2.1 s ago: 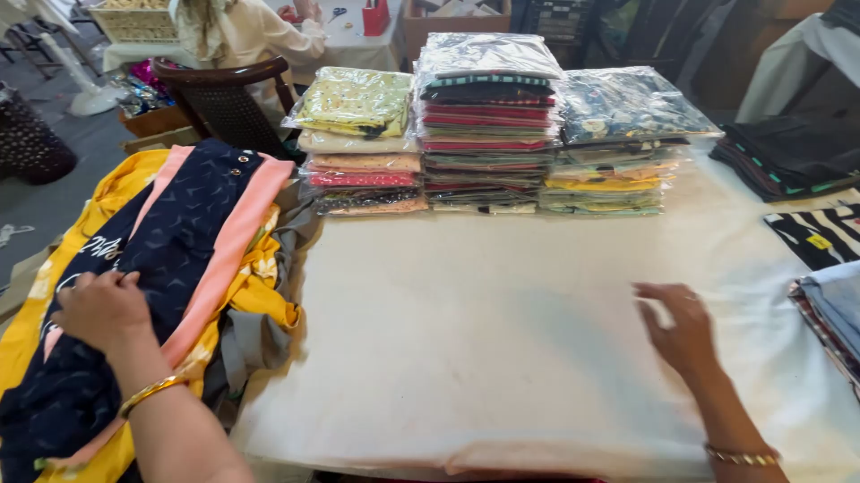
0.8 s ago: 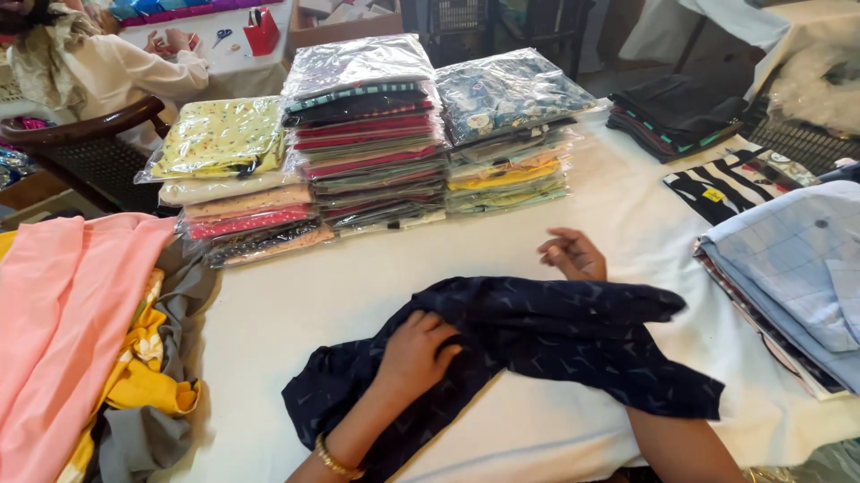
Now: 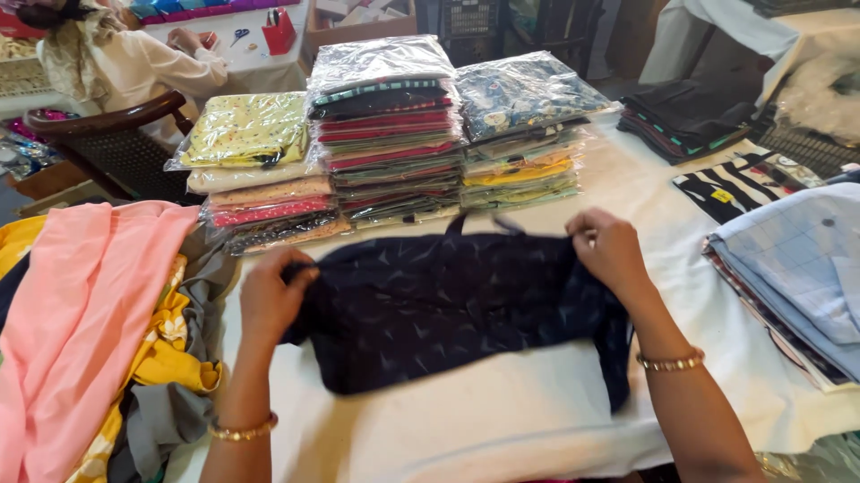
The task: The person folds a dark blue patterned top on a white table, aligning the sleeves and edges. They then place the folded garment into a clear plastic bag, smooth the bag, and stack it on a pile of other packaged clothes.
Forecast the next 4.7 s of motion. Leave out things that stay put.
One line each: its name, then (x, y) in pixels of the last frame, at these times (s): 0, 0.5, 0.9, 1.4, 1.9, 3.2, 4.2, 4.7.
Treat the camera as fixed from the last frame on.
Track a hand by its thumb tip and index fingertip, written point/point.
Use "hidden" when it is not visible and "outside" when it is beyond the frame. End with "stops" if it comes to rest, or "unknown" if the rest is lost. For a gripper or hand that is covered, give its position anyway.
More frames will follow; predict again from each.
dark blue patterned top: (450, 298) (434, 288) (430, 315) (367, 212) (427, 333) (429, 286) (425, 298) (424, 299)
left hand: (315, 272)/(305, 263) (303, 283)/(295, 274) (217, 285)/(228, 274) (184, 150)/(184, 149) (291, 414)/(308, 393) (300, 348)/(297, 336) (288, 336)/(284, 295) (283, 345)/(282, 302)
right hand: (576, 237)/(570, 235) (573, 267)/(552, 230) (644, 240)/(634, 223) (636, 93)/(631, 101) (681, 317)/(663, 305) (633, 255)/(639, 218) (589, 276)/(598, 228) (590, 274)/(586, 251)

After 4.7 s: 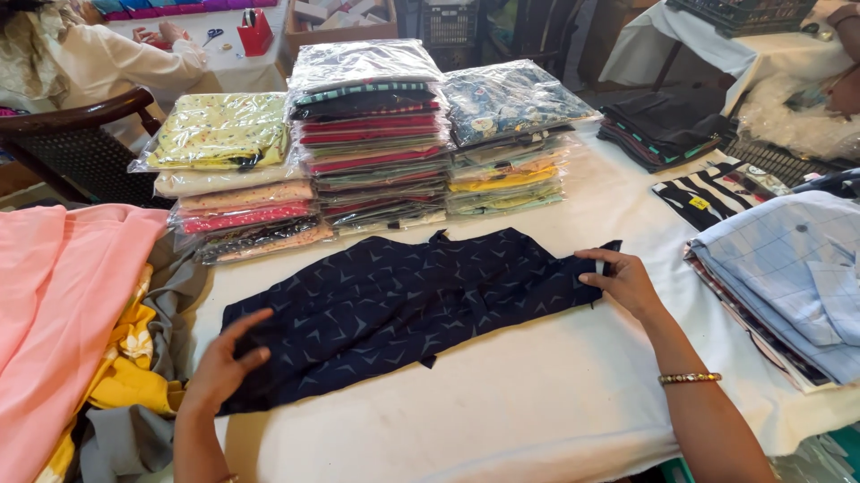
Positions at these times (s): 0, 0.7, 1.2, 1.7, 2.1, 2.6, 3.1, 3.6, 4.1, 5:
dark blue patterned top: (417, 306) (416, 301) (416, 285) (447, 335) (436, 287) (436, 248) (445, 308) (450, 304) (446, 296) (428, 297)
left hand: (269, 357)/(267, 311) (263, 346)/(267, 318) (213, 321)/(206, 313) outside (181, 199)/(168, 201) (246, 306)/(243, 298) (304, 411)/(305, 383) (360, 357)/(361, 345) (471, 363)/(488, 341) (479, 364)/(500, 334)
right hand: (581, 279)/(577, 255) (585, 282)/(580, 258) (615, 244)/(622, 228) (832, 169)/(852, 168) (654, 153)/(662, 142) (660, 226)/(657, 222) (654, 318)/(635, 298) (582, 290)/(585, 278) (519, 332)/(516, 301) (520, 290)/(475, 259)

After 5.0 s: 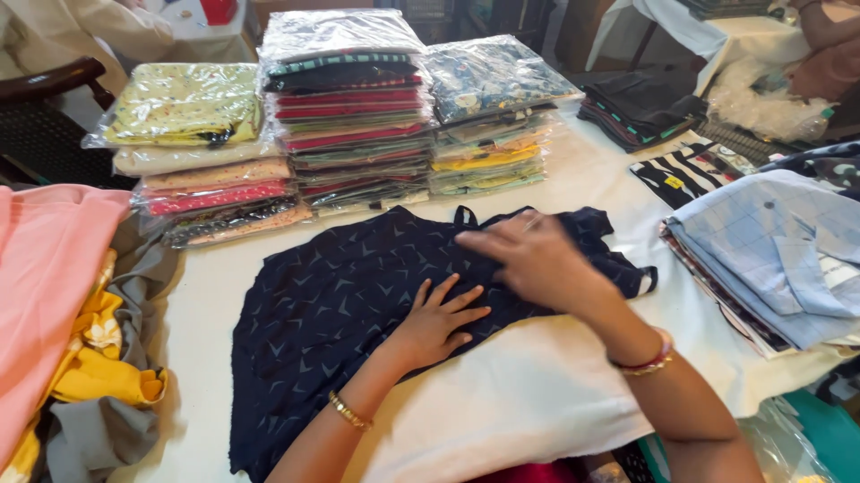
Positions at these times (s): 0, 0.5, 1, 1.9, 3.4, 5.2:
dark blue patterned top: (417, 275) (433, 287) (445, 290) (441, 296) (435, 296) (434, 349)
left hand: (468, 342)/(488, 311) (326, 391)/(319, 349) (297, 327)/(297, 305) (297, 408)/(306, 382) (436, 385)/(430, 339) (288, 468)/(271, 443)
right hand: (511, 267)/(466, 235) (585, 279)/(589, 262) (613, 285)/(622, 274) (630, 319)/(623, 314) (642, 285)/(645, 273) (751, 249)/(778, 259)

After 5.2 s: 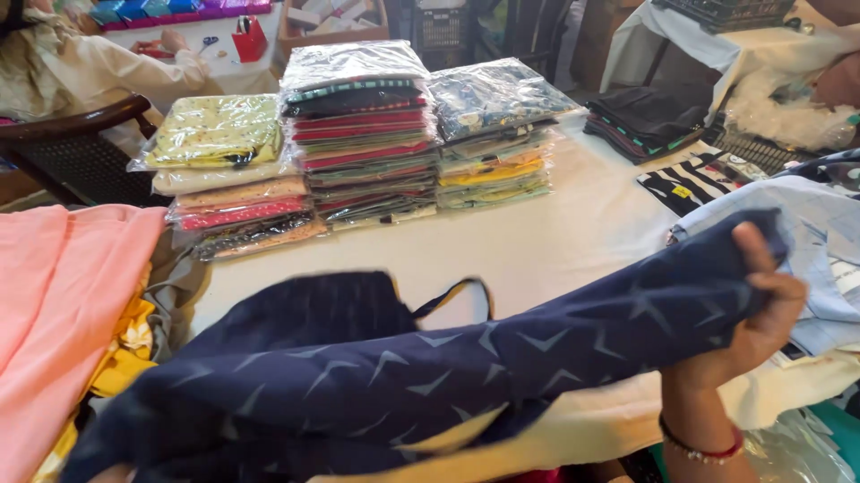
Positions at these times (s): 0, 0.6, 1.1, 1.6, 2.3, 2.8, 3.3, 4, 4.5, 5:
dark blue patterned top: (417, 369) (426, 332) (430, 338) (434, 354) (430, 351) (428, 326) (418, 315) (399, 316) (400, 325) (405, 320)
left hand: outside/(266, 460) (292, 261)/(291, 243) (255, 274)/(258, 259) (253, 356)/(266, 335) (271, 331)/(260, 293) (250, 283)/(234, 267) (367, 448)/(378, 381) outside/(281, 460) outside/(332, 433) (207, 366)/(231, 346)
right hand: (722, 269)/(752, 278) (569, 226)/(574, 220) (572, 235)/(568, 230) (599, 241)/(592, 236) (545, 263)/(543, 237) (578, 237)/(575, 230) (581, 252)/(570, 239) (596, 337)/(585, 327) (597, 328)/(590, 315) (596, 308)/(591, 308)

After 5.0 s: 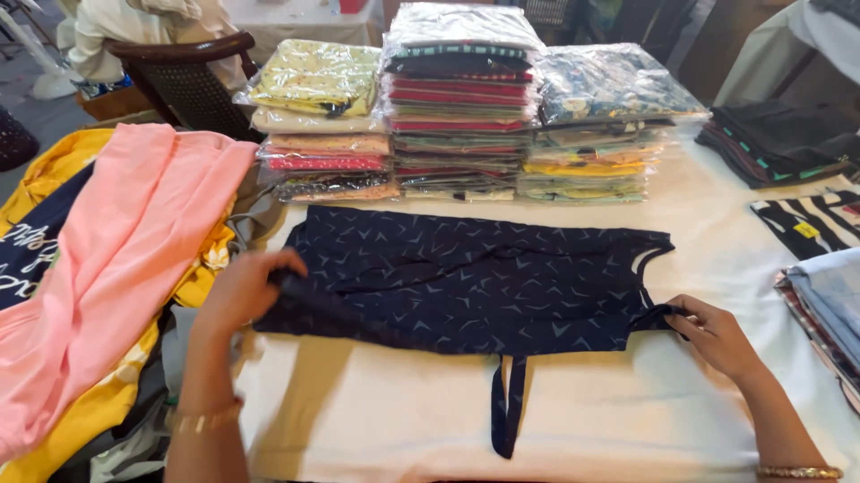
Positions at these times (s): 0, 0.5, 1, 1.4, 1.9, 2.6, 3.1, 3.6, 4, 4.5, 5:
dark blue patterned top: (464, 284) (474, 259) (474, 262) (478, 262) (469, 263) (468, 264) (472, 264) (467, 264) (478, 266) (488, 264) (489, 270)
left hand: (276, 284)/(300, 271) (329, 233)/(310, 209) (316, 237)/(293, 215) (316, 281)/(320, 249) (306, 280)/(313, 270) (433, 296)/(434, 258) (429, 296)/(430, 261) (419, 292)/(414, 254) (321, 266)/(306, 245) (337, 234)/(338, 221) (320, 240)/(311, 222)
right hand: (667, 318)/(661, 317) (649, 292)/(654, 258) (656, 282)/(656, 260) (656, 291)/(657, 260) (665, 293)/(662, 282) (477, 328)/(462, 320) (536, 246)/(528, 229) (499, 282)/(494, 246) (501, 289)/(490, 258) stops

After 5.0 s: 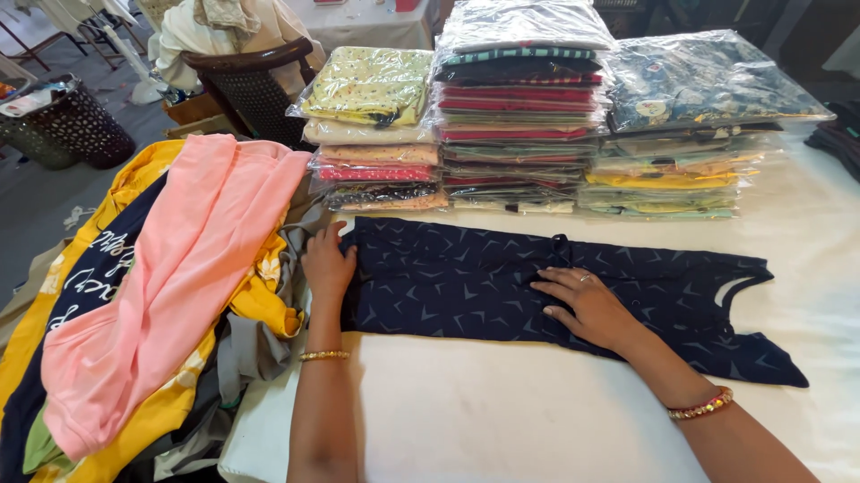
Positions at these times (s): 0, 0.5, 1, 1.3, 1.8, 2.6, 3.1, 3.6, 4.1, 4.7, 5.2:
dark blue patterned top: (531, 288) (530, 287) (534, 288) (544, 290) (550, 292) (491, 296) (515, 298) (497, 299) (501, 297) (516, 298) (523, 301)
left hand: (358, 249)/(350, 231) (361, 248)/(351, 246) (366, 259)/(343, 242) (425, 246)/(418, 215) (396, 266)/(377, 252) (341, 278)/(326, 260) (391, 259)/(379, 234) (383, 282)/(358, 239) (325, 267)/(325, 239) (418, 259)/(420, 231) (396, 346)/(432, 285)
right hand: (546, 311)/(535, 284) (546, 312)/(535, 284) (546, 311)/(536, 283) (546, 311)/(536, 283) (546, 311)/(535, 284) (580, 269)/(574, 263) (580, 278)/(573, 274) (569, 287)/(563, 284) (569, 292)/(563, 287) stops

